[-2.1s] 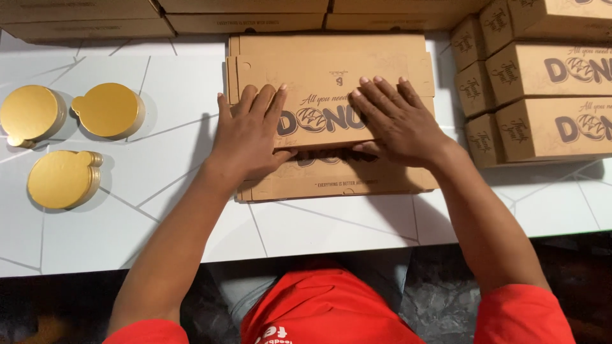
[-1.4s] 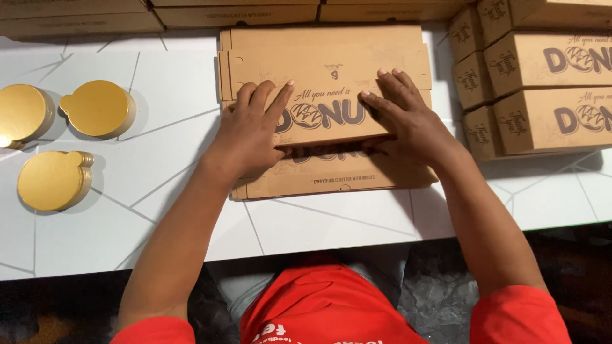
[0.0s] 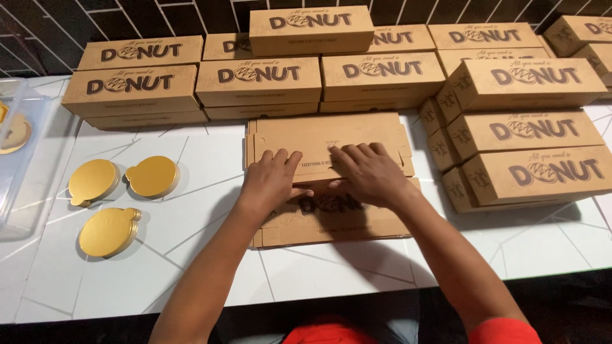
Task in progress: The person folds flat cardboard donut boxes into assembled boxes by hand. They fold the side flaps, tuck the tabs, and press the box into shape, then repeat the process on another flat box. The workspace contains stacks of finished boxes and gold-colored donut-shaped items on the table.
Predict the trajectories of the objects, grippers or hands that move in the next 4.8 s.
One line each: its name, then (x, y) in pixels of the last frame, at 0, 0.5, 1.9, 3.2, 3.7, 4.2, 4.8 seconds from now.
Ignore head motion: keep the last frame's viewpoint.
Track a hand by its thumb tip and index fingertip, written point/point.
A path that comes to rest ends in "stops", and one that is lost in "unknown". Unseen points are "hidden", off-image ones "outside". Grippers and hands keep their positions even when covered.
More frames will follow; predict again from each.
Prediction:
brown cardboard donut box: (323, 164) (323, 165) (324, 173) (328, 174) (333, 174) (328, 168) (328, 163)
left hand: (304, 196)/(296, 158) (295, 194)/(294, 159) (322, 194)/(310, 160) (297, 164)/(298, 160) (287, 203)/(270, 157) (272, 156)/(255, 156) (293, 197)/(260, 154)
right hand: (331, 187)/(330, 149) (343, 187)/(341, 153) (328, 201)/(328, 159) (332, 185)/(326, 156) (390, 181)/(406, 138) (385, 171)/(390, 155) (389, 167)/(393, 153)

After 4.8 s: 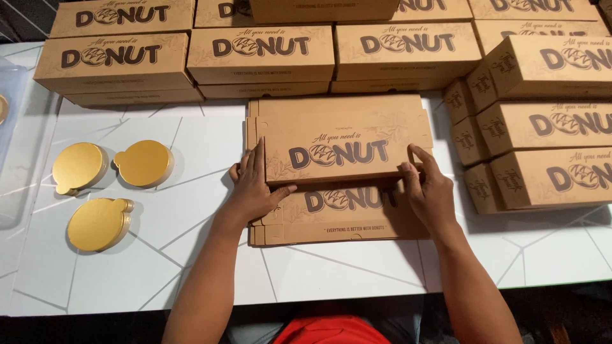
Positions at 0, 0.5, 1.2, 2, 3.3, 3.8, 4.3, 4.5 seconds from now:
brown cardboard donut box: (337, 156) (340, 152) (509, 128) (587, 102) (573, 111) stops
brown cardboard donut box: (337, 199) (337, 199) (337, 199) (337, 199) (337, 199) (337, 199) (340, 170) (342, 168)
left hand: (297, 191)/(261, 141) (299, 190)/(259, 136) (290, 199)/(277, 154) (279, 191)/(276, 172) (294, 249)/(297, 201) (294, 243)/(301, 208) (291, 216)/(296, 209) (282, 224)/(290, 210)
right hand: (406, 163)/(411, 146) (408, 159)/(418, 150) (600, 141)/outside outside (393, 239)/(387, 203) (397, 240)/(388, 204) (394, 233)/(387, 209) (395, 223)/(389, 208)

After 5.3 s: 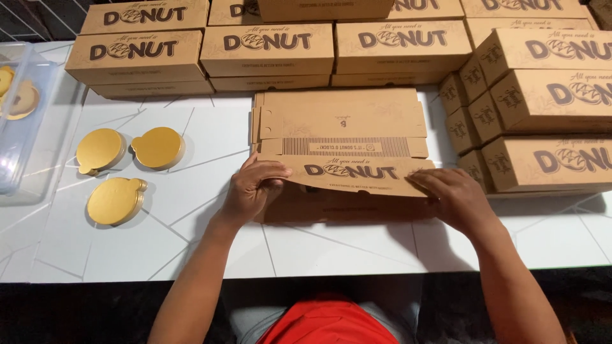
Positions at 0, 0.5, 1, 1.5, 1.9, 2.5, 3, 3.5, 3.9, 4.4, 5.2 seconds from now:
brown cardboard donut box: (341, 150) (356, 89) (338, 145) (341, 171) (340, 177) stops
left hand: (283, 183)/(288, 176) (252, 80)/(261, 77) (259, 72)/(229, 21) (292, 132)/(295, 95) (305, 138)/(321, 121) (322, 133)/(324, 115) (301, 134)/(305, 115) (294, 135)/(299, 116) (297, 133)/(305, 116) (302, 134)/(310, 116) (307, 129)/(308, 113)
right hand: (425, 194)/(414, 177) (500, 69)/(494, 65) (435, 65)/(424, 56) (383, 109)/(379, 108) (355, 139)/(345, 112) (351, 134)/(349, 113) (368, 134)/(367, 113) (373, 134)/(370, 116) (359, 133)/(357, 116) (363, 134)/(361, 114) (346, 133)/(343, 116)

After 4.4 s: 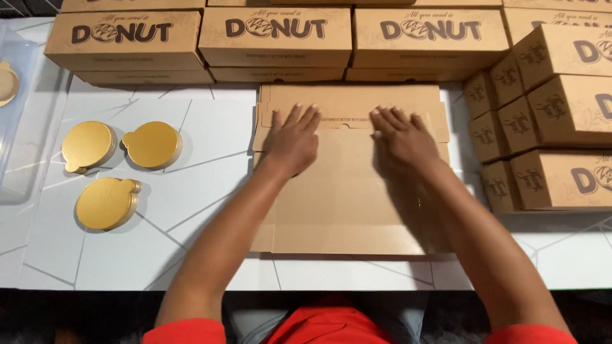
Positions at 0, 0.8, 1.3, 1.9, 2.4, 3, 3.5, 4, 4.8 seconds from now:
brown cardboard donut box: (350, 183) (348, 184) (345, 180) (351, 165) (348, 188) (347, 188) (350, 188) (352, 181) (349, 177)
left hand: (310, 135)/(319, 115) (316, 131)/(317, 111) (301, 125)/(299, 111) (294, 121)/(301, 107) (349, 181)/(343, 147) (330, 169)/(333, 141) (326, 182)/(320, 160) (347, 203)/(338, 167) (317, 201)/(303, 156)
right hand: (376, 137)/(374, 114) (357, 135)/(355, 115) (399, 128)/(394, 116) (418, 123)/(414, 118) (348, 175)/(346, 146) (359, 172)/(358, 143) (372, 237)/(376, 193) (357, 199)/(351, 173) (386, 204)/(391, 168)

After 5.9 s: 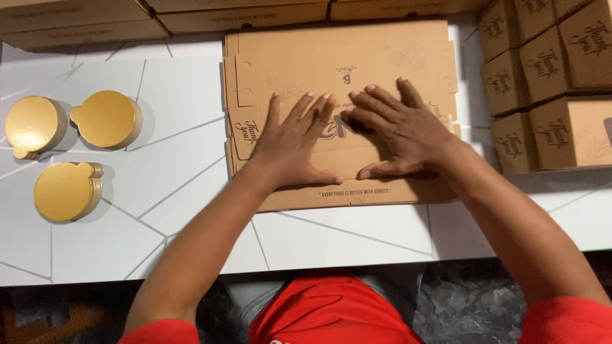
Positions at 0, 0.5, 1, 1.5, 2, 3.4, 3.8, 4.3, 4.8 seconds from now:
brown cardboard donut box: (341, 141) (341, 143) (341, 136) (343, 131) (340, 112) (337, 107) stops
left hand: (341, 183)/(334, 98) (353, 185)/(350, 110) (299, 160)/(290, 90) (269, 140)/(300, 99) (256, 71)/(280, 74) (305, 125)/(300, 90) (326, 127)/(326, 90) (329, 129)/(324, 92) (334, 140)/(326, 93)
right hand: (355, 178)/(348, 109) (347, 180)/(336, 117) (391, 148)/(389, 99) (392, 130)/(380, 98) (374, 179)/(359, 150) (362, 114)/(361, 79) (341, 119)/(338, 85) (338, 123)/(335, 88) (335, 143)/(333, 93)

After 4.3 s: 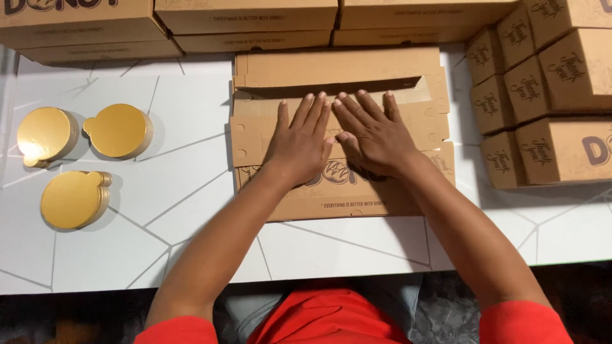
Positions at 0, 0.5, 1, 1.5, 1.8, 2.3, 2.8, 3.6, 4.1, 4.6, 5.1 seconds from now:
brown cardboard donut box: (337, 122) (336, 121) (337, 122) (338, 121) (336, 120) (339, 118) (337, 120) (342, 139) (342, 144) (343, 158) (340, 156)
left hand: (331, 141)/(326, 106) (335, 152)/(329, 107) (334, 156)/(324, 108) (328, 145)/(326, 105) (306, 152)/(296, 107) (300, 158)/(285, 103) (298, 173)/(306, 159) (290, 83)/(286, 82) (312, 79)/(287, 76) (331, 185)/(342, 150) (313, 180)/(297, 133)
right hand: (339, 136)/(336, 103) (337, 155)/(335, 108) (339, 158)/(339, 109) (339, 152)/(336, 106) (364, 153)/(367, 104) (377, 149)/(394, 93) (400, 153)/(394, 149) (363, 198)/(363, 175) (363, 198)/(363, 176) (357, 199)/(357, 180) (372, 168)/(377, 127)

